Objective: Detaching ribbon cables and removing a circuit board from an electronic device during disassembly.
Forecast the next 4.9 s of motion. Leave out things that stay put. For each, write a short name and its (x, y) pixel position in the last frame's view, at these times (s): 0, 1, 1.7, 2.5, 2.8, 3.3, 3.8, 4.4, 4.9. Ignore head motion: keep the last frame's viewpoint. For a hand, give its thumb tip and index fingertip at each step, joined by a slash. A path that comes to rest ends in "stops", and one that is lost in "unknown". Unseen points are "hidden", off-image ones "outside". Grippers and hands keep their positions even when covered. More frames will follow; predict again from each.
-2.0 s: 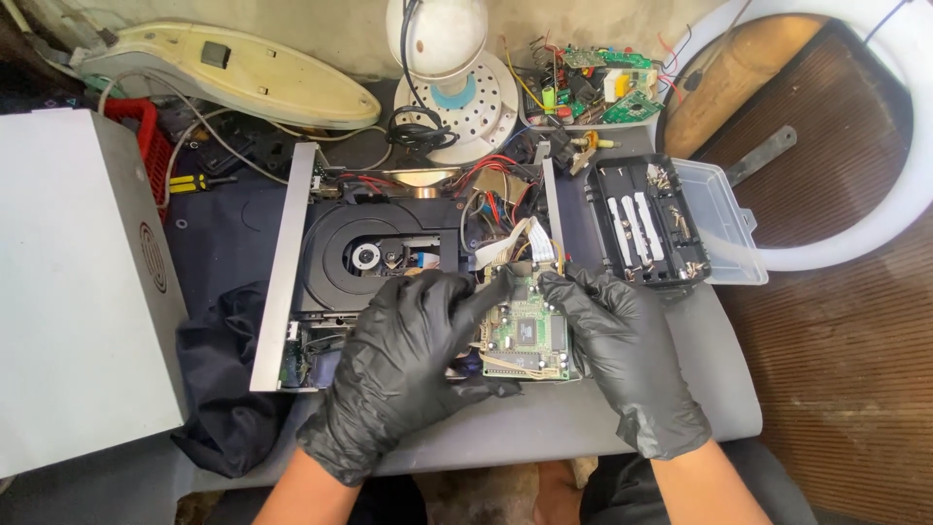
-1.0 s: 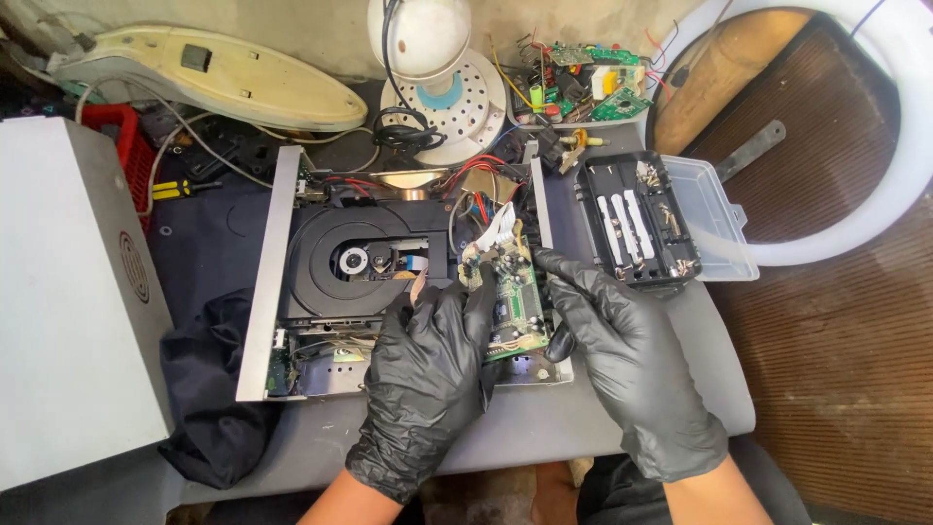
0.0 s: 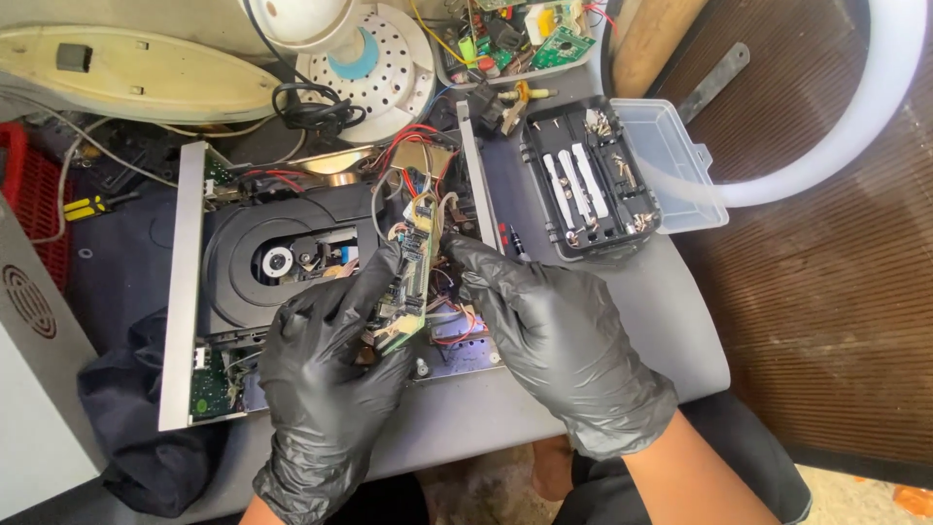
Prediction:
green circuit board: (413, 277) (459, 304) (476, 297) (474, 290) (471, 288) (460, 289) (464, 282) (445, 287) (446, 286)
left hand: (406, 331)/(386, 259) (359, 376)/(384, 271) (383, 328)/(383, 287) (356, 334)/(368, 309) (362, 349)/(380, 301) (397, 353)/(381, 309) (413, 351)/(413, 310) (393, 340)/(401, 353) (394, 339)/(396, 337)
right hand: (486, 287)/(450, 243) (485, 284)/(486, 300) (499, 273)/(492, 258) (494, 268)/(488, 254) (494, 264)/(491, 253) (490, 261)/(499, 280) (487, 257)/(480, 244) (485, 252)/(490, 281) (482, 256)/(474, 270)

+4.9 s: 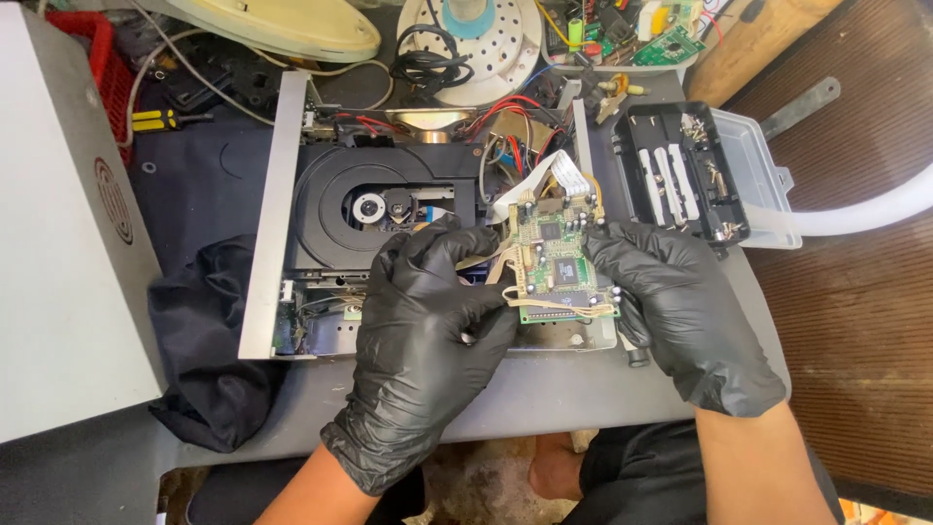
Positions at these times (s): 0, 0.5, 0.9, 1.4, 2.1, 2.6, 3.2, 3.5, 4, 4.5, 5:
green circuit board: (558, 260) (554, 265) (555, 264) (553, 269) (551, 270) (545, 268) (539, 271) (535, 271) (547, 267) stops
left hand: (504, 303)/(505, 302) (504, 306)/(562, 263) (572, 328)/(571, 306) (555, 355)/(565, 318) (561, 355)/(561, 325) (560, 348)/(552, 328) (556, 323)/(544, 302) (539, 337)/(547, 315) (544, 341)/(554, 313) (552, 347)/(564, 315) (556, 352)/(572, 313)
right hand: (594, 235)/(578, 249) (582, 245)/(564, 262) (568, 260)/(545, 227) (569, 277)/(538, 222) (568, 269)/(527, 230) (566, 272)/(521, 235) (571, 278)/(522, 241) (567, 272)/(527, 224) (580, 268)/(541, 234) (577, 273)/(553, 241) (584, 275)/(552, 224)

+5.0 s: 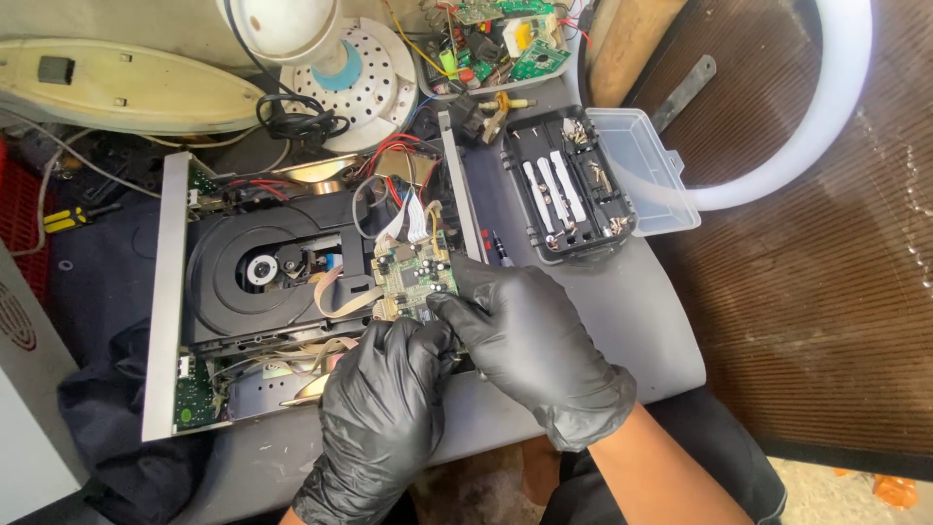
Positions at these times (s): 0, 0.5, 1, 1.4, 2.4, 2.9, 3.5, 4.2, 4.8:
left hand: (451, 370)/(461, 330) (451, 371)/(461, 328) (456, 376)/(467, 328) (451, 377)/(464, 324) (434, 355)/(446, 324) (419, 384)/(429, 382) (411, 376)/(428, 367) (418, 366)/(451, 339) (402, 366)/(427, 357)
right hand: (441, 298)/(408, 254) (437, 295)/(407, 253) (443, 300)/(411, 256) (436, 297)/(409, 257) (456, 304)/(413, 285) (434, 294)/(401, 262) (433, 288)/(408, 269) (427, 298)/(406, 296) (429, 299)/(408, 292)

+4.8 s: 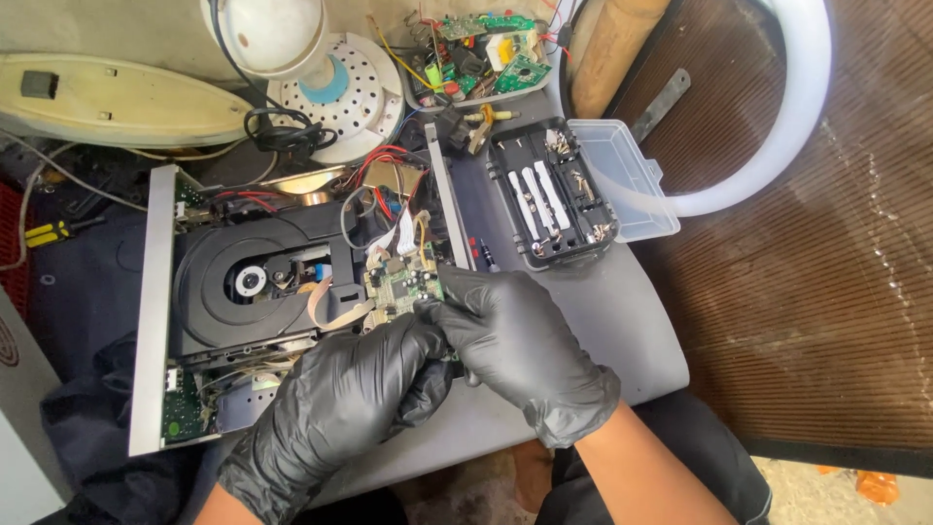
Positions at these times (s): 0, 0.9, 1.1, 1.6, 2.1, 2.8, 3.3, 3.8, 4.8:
left hand: (402, 371)/(426, 361) (412, 368)/(422, 380) (420, 365)/(426, 364) (434, 367)/(446, 351) (404, 359)/(428, 359) (405, 387)/(418, 327) (393, 383)/(429, 347) (397, 383)/(423, 353) (421, 364)/(421, 365)
right hand: (427, 305)/(407, 298) (437, 326)/(460, 361) (443, 324)/(488, 346) (439, 319)/(487, 345) (436, 323)/(477, 353) (434, 323)/(454, 350) (434, 325)/(415, 312) (430, 323)/(450, 351) (434, 316)/(429, 343)

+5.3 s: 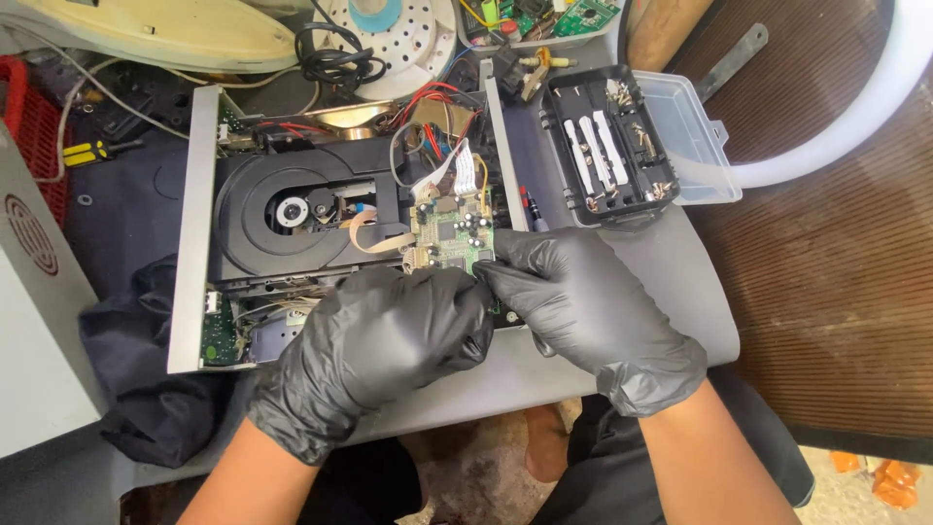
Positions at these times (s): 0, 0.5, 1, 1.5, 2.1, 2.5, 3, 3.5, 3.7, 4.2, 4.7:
left hand: (464, 341)/(466, 301) (473, 312)/(476, 324) (457, 329)/(472, 295) (446, 329)/(479, 288) (464, 309)/(460, 286) (464, 312)/(445, 296) (465, 327)/(457, 297) (462, 319)/(468, 292) (461, 317)/(467, 291) (465, 315)/(475, 290) (470, 306)/(484, 282)
right hand: (479, 264)/(474, 280) (479, 259)/(480, 295) (478, 263)/(452, 270) (482, 263)/(524, 300) (480, 268)/(452, 282) (475, 269)/(444, 262) (471, 267)/(441, 263) (474, 265)/(451, 281) (475, 269)/(460, 295) (486, 271)/(519, 303) (483, 275)/(463, 272)

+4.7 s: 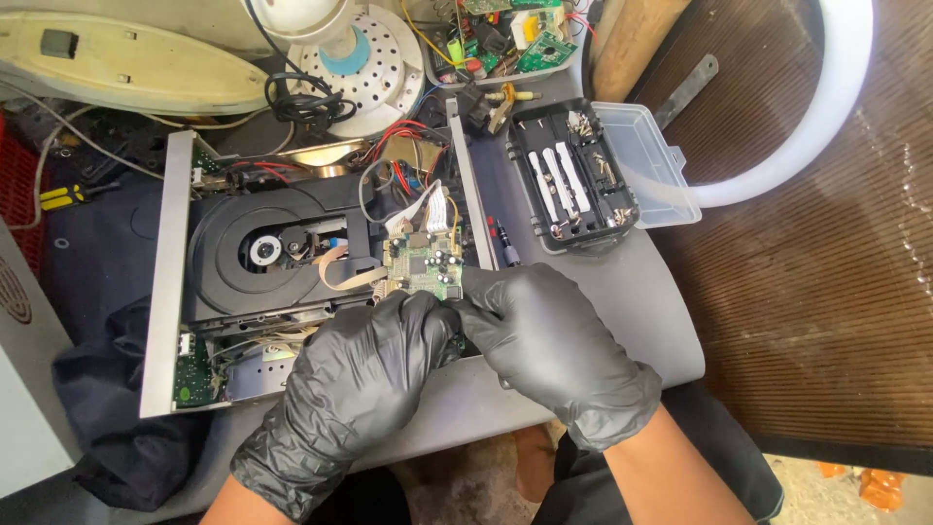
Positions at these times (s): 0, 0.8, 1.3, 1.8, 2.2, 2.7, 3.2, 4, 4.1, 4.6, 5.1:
left hand: (437, 337)/(449, 313) (433, 331)/(453, 308) (423, 329)/(446, 304) (409, 334)/(435, 307) (413, 343)/(442, 316) (435, 343)/(433, 331) (430, 332)/(431, 335) (429, 345)/(438, 328) (426, 345)/(441, 318) (437, 348)/(448, 311) (441, 351)/(443, 318)
right hand: (447, 307)/(429, 304) (445, 303)/(434, 302) (456, 302)/(471, 322) (450, 309)/(443, 297) (447, 312)/(432, 310) (450, 307)/(433, 276) (452, 310)/(483, 342) (453, 311)/(490, 336) (450, 313)/(468, 337) (443, 306)/(462, 337) (453, 302)/(488, 333)

